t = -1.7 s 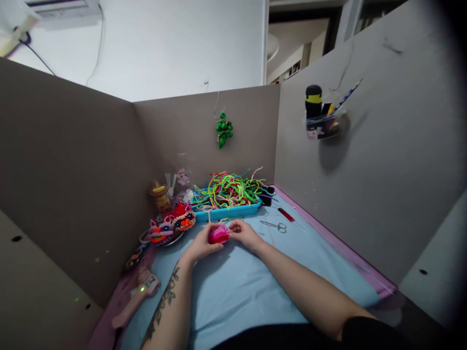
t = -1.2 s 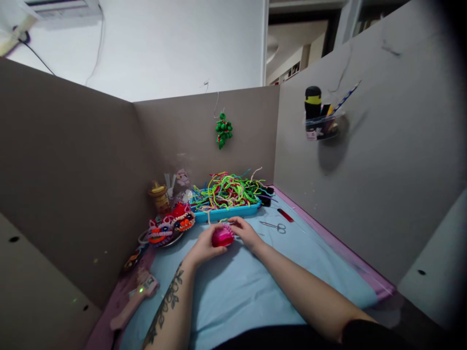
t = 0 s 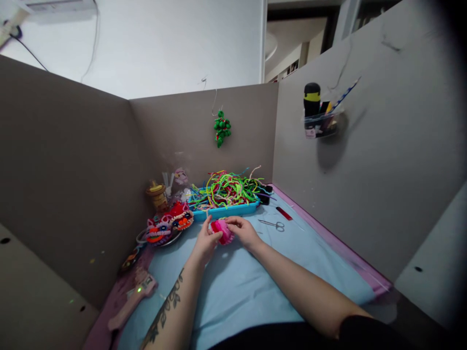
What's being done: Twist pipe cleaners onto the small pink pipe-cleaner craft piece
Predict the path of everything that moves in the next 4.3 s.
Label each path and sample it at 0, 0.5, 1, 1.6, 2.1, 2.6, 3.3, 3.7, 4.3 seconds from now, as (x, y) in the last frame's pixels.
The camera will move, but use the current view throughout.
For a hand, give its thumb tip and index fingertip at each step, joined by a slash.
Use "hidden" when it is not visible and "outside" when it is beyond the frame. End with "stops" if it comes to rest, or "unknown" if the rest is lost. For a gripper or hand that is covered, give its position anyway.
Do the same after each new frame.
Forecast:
left hand: (224, 229)/(213, 216) (224, 229)/(212, 216) (226, 229)/(215, 217) (214, 222)/(208, 220) (220, 225)/(209, 218) (224, 228)/(213, 217) stops

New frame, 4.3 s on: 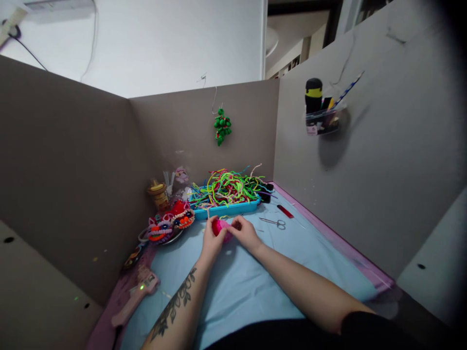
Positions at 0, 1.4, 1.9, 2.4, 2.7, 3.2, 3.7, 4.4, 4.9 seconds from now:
left hand: (225, 228)/(218, 217) (228, 228)/(227, 226) (226, 229)/(226, 227) (224, 230)/(226, 227) (224, 232)/(227, 229) (223, 228)/(225, 223) (224, 230)/(227, 221) stops

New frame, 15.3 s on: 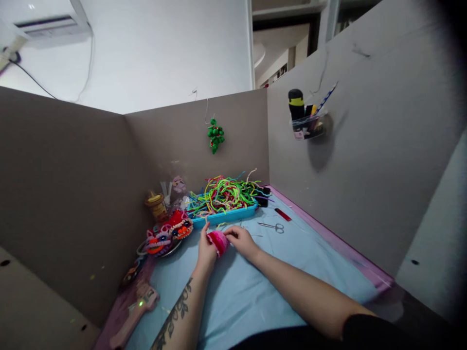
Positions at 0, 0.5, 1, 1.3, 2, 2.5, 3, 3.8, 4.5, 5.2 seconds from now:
pink pipe-cleaner craft piece: (217, 242) (216, 242) (215, 239) (217, 236) (216, 235) (214, 234) (216, 233) (219, 232) (224, 230) (223, 235)
left hand: (224, 240)/(210, 223) (222, 240)/(209, 226) (219, 240)/(206, 224) (215, 237)/(207, 225) (218, 231)/(203, 225) (215, 230)/(204, 225) unknown
right hand: (228, 236)/(223, 235) (227, 237)/(221, 236) (227, 241)/(218, 227) (229, 239)/(220, 224) (230, 241)/(220, 222) (228, 238)/(218, 230) (230, 229)/(226, 226) (228, 230)/(229, 229) (230, 230)/(232, 219) (229, 233)/(226, 222)

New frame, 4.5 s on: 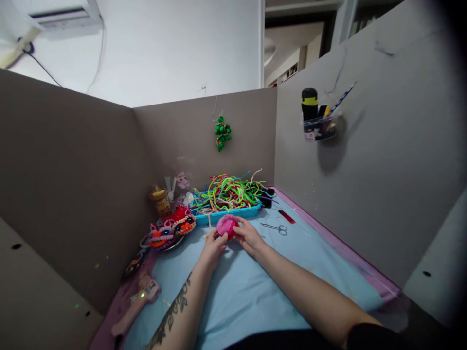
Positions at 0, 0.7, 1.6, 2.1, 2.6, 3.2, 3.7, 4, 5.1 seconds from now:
pink pipe-cleaner craft piece: (227, 227) (226, 233) (223, 239) (225, 239) (222, 235) (223, 231) (221, 229) (218, 226) (224, 236)
left hand: (226, 232)/(223, 227) (219, 227)/(221, 222) (216, 227)/(220, 227) (220, 229)/(221, 226) (215, 233)/(208, 223) (216, 228)/(222, 227) (220, 230)/(218, 225) (220, 231)/(201, 220) (228, 236)/(210, 222)
right hand: (233, 228)/(235, 218) (232, 231)/(230, 220) (228, 235)/(232, 235) (229, 235)/(233, 236) (231, 234)/(234, 233) (230, 233)/(234, 233) (229, 233)/(233, 233) (233, 231)/(234, 222) (233, 232)/(232, 234)

